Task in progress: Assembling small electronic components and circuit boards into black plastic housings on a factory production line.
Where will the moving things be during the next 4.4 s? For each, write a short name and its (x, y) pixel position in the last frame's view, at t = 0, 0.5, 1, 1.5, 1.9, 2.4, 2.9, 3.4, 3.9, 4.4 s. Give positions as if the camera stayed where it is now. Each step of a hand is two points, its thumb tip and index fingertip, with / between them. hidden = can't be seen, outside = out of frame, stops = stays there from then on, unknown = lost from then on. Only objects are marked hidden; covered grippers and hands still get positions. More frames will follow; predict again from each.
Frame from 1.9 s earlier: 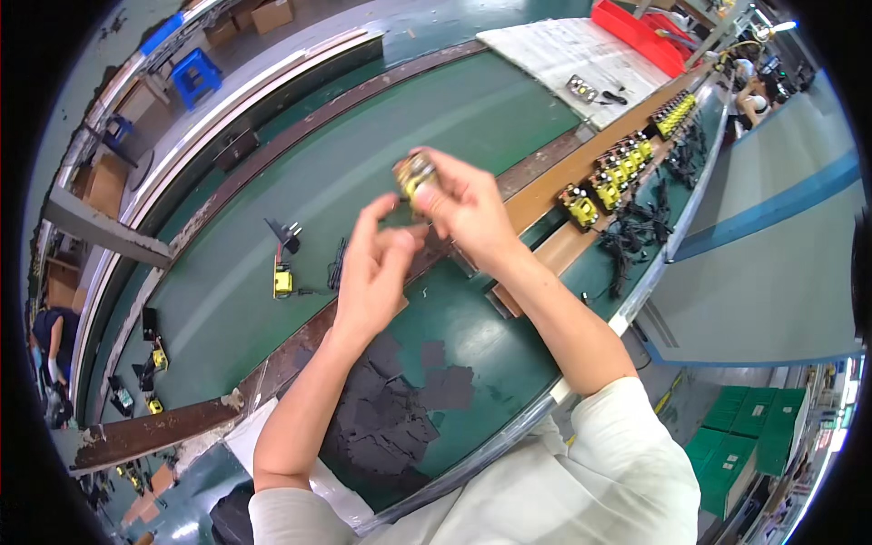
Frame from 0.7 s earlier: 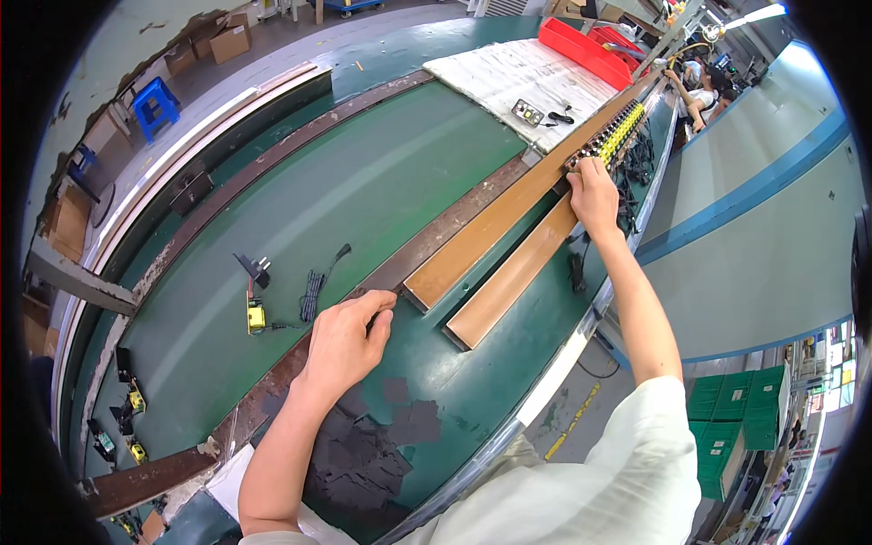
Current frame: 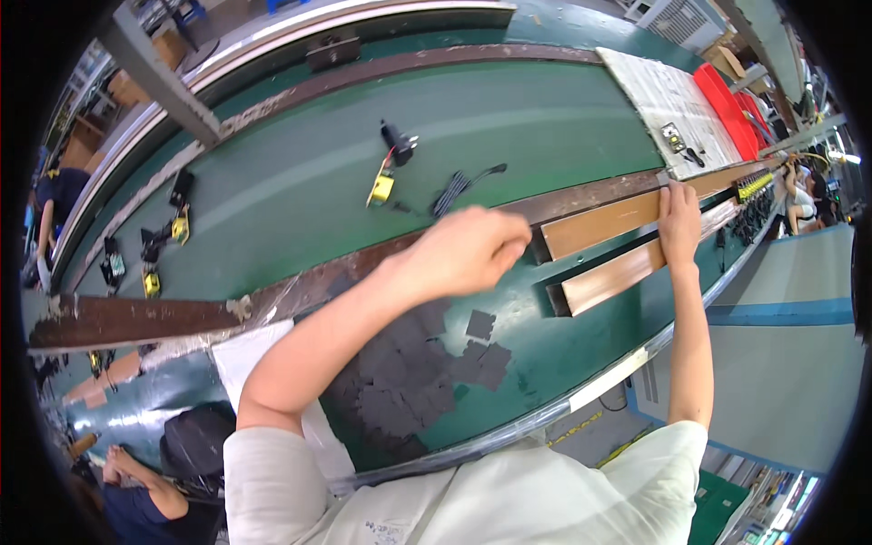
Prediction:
black adapter housing with yellow circuit board: (388, 168) (400, 164) (413, 148) (491, 136) (520, 197) (502, 181) (512, 170) (501, 158) (511, 152) (514, 151)
small black insulating sheet: hidden hidden hidden (509, 174) (504, 205) hidden hidden hidden hidden hidden
left hand: (512, 247)/(518, 234) (380, 142)/(396, 128) (382, 123)/(374, 126) (475, 167)/(476, 125) (515, 190)/(519, 180) (485, 166)/(483, 149) (480, 166)/(480, 143) (491, 163)/(476, 133) (495, 158)/(492, 133) (499, 160)/(497, 134)
right hand: (666, 190)/(670, 182) (434, 299)/(426, 281) (453, 271)/(457, 263) (516, 167)/(517, 167) (555, 148)/(548, 154) (514, 168)/(508, 198) (491, 174)/(507, 171) (481, 185)/(501, 144) (487, 176)/(493, 131) (492, 177)/(492, 133)

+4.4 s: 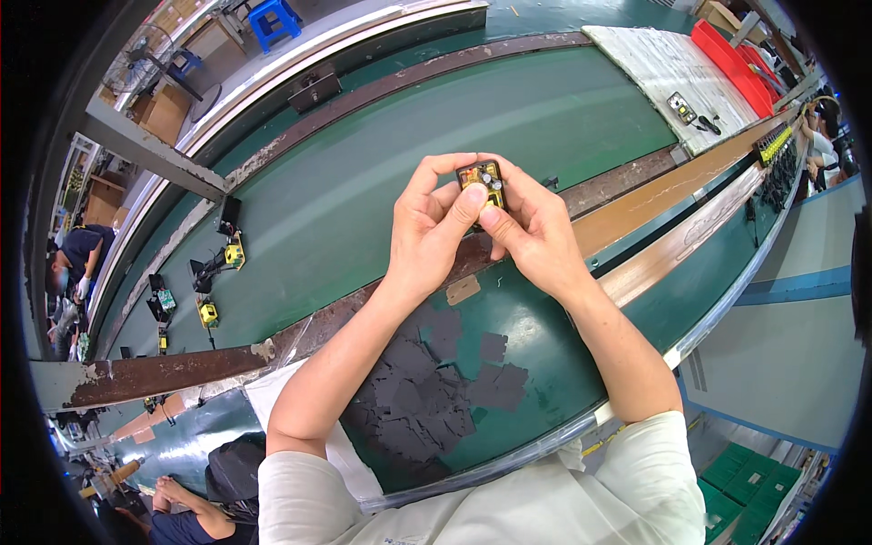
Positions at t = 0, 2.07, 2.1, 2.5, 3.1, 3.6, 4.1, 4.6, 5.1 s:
black adapter housing with yellow circuit board: (482, 184) (492, 199) (494, 196) (734, 143) (694, 203) (654, 252) stops
black adapter housing with yellow circuit board: (232, 240) (232, 240) (232, 240) (232, 240) (296, 238) (402, 238) (409, 183) (474, 247) (454, 249)
left hand: (479, 189)/(477, 159) (482, 190)/(494, 166) (483, 190)/(495, 166) (492, 214)/(492, 188) (298, 184)/(290, 179) (434, 179)/(418, 178) (435, 190)/(435, 152) (485, 218)/(494, 198) (458, 201)/(459, 176)
right hand: (479, 207)/(475, 157) (506, 199)/(502, 162) (513, 195)/(510, 159) (710, 140)/(709, 119) (601, 247)/(603, 216) (443, 327)/(420, 309) (489, 220)/(485, 209) (529, 168)/(526, 169) (485, 210)/(473, 238)

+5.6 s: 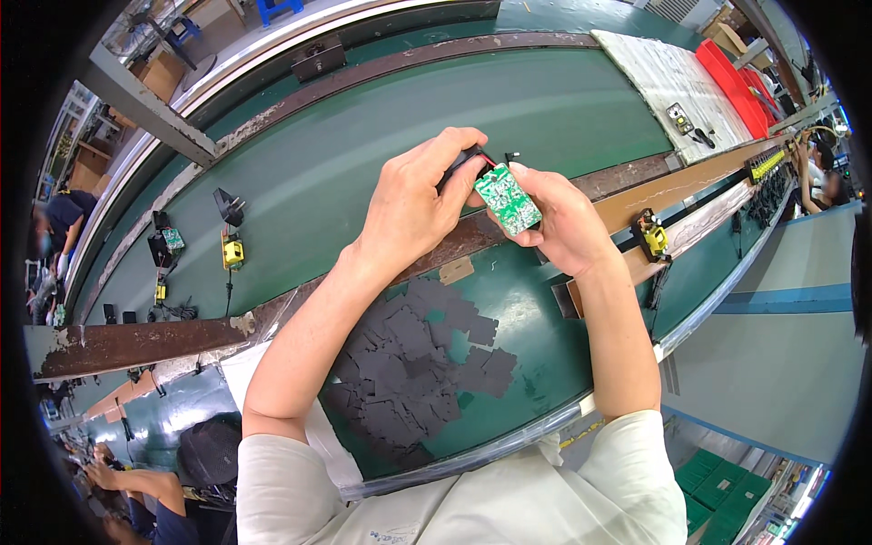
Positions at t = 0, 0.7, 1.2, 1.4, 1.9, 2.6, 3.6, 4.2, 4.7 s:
black adapter housing with yellow circuit board: (499, 191) (497, 178) (489, 168) (470, 158) (492, 162) (626, 244) (631, 249) stops
black adapter housing with yellow circuit board: (232, 237) (232, 237) (232, 237) (232, 237) (232, 237) (232, 237) (427, 139) (479, 160) (489, 163)
left hand: (479, 167)/(483, 144) (471, 171)/(477, 143) (497, 181)/(481, 141) (469, 158)/(465, 128) (494, 167)/(493, 132) (256, 137)/(233, 134) (403, 142)/(388, 108) (470, 195)/(478, 140) (493, 188)/(492, 146)
right hand: (517, 159)/(483, 189) (486, 173)/(495, 166) (481, 179)/(500, 141) (475, 188)/(486, 137) (490, 177)/(489, 133) (624, 235)/(641, 206) (447, 289)/(459, 278) (503, 171)/(504, 172) (509, 166)/(511, 168)

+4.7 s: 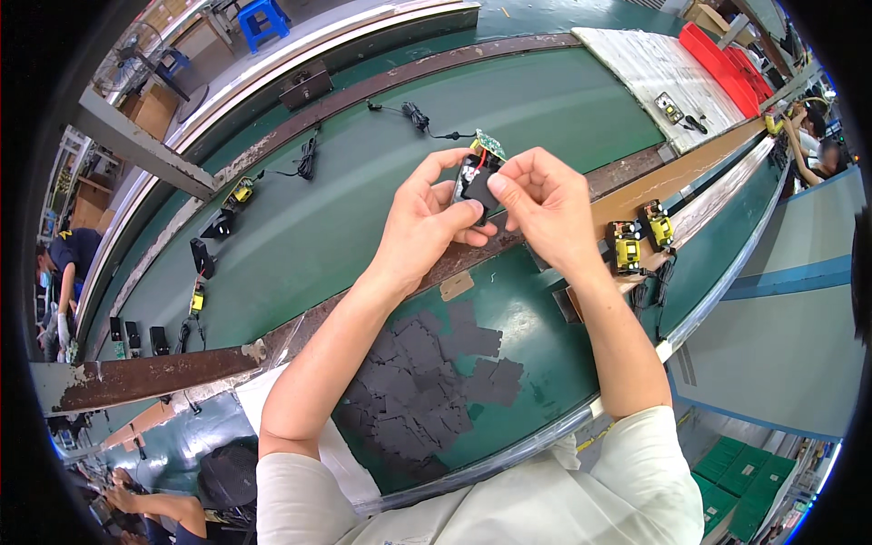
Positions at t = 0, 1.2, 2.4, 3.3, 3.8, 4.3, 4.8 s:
black adapter housing with yellow circuit board: (478, 173) (497, 209) (494, 192) (472, 182) (628, 215) (645, 227) (647, 228)
left hand: (480, 201)/(476, 158) (459, 185)/(460, 159) (479, 207)/(472, 172) (457, 186)/(460, 156) (468, 205)/(477, 207) (468, 208)/(478, 210) (471, 199)/(479, 201)
right hand: (493, 177)/(496, 178) (494, 183)/(482, 208) (474, 188)/(493, 183) (468, 196)/(468, 146) (602, 212)/(645, 159) (640, 239)/(661, 214) outside

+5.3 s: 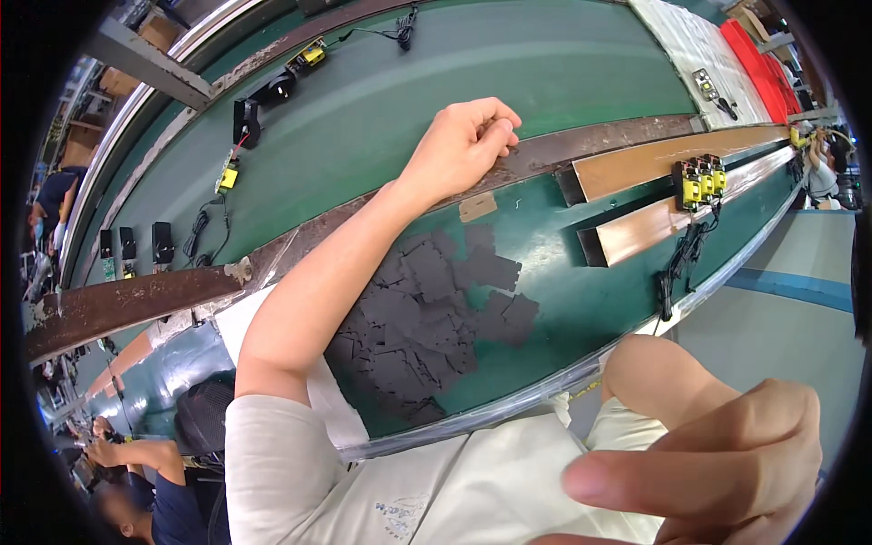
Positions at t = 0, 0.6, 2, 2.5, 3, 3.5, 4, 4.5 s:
black adapter housing with yellow circuit board: (300, 68) (300, 68) (300, 68) (302, 54) (343, 46) (447, 77) (489, 66) (524, 130)
small black insulating sheet: hidden hidden hidden hidden (392, 245) (449, 175) (513, 104) (503, 134)
left hand: (508, 126)/(513, 129) (499, 123)/(506, 124) (295, 64)/(258, 61) (286, 44)/(263, 59) (311, 53)/(311, 55) (416, 75)/(408, 73) (486, 99)/(481, 59) (527, 124)/(534, 110)
right hand: (110, 227)/(131, 182) (373, 244)/(326, 183) (455, 536)/outside (439, 245)/(434, 216) (410, 250)/(415, 234) (486, 131)/(488, 132) (529, 89)/(529, 91) (581, 66)/(569, 79)

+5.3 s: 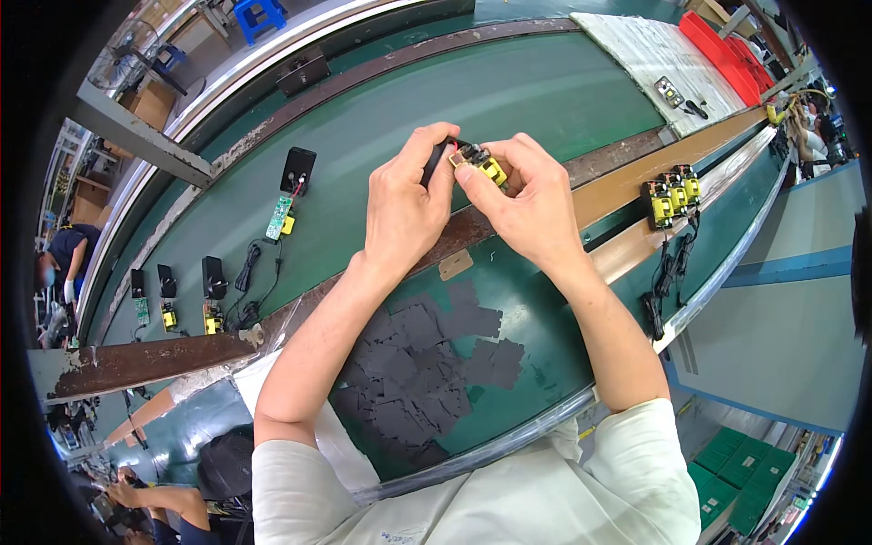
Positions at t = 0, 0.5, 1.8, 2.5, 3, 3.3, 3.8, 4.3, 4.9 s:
black adapter housing with yellow circuit board: (467, 162) (459, 161) (623, 233) stops
black adapter housing with yellow circuit board: (289, 196) (289, 196) (305, 125) (391, 125) (442, 168) (463, 204) (423, 178) (442, 180) (422, 172)
small black insulating sheet: hidden hidden hidden hidden (454, 174) (452, 210) hidden hidden hidden
left hand: (449, 154)/(451, 132) (465, 164)/(455, 131) (339, 102)/(334, 84) (368, 135)/(370, 122) (455, 174)/(454, 145) (467, 192)/(469, 180) (421, 161)/(418, 143) (438, 188)/(428, 156) (418, 169)/(421, 139)
right hand: (463, 170)/(472, 153) (456, 186)/(467, 145) (494, 280)/(489, 255) (412, 276)/(412, 266) (473, 154)/(475, 154) (508, 129)/(499, 139) (435, 184)/(445, 196) (437, 173)/(449, 157) (420, 188)/(428, 130)

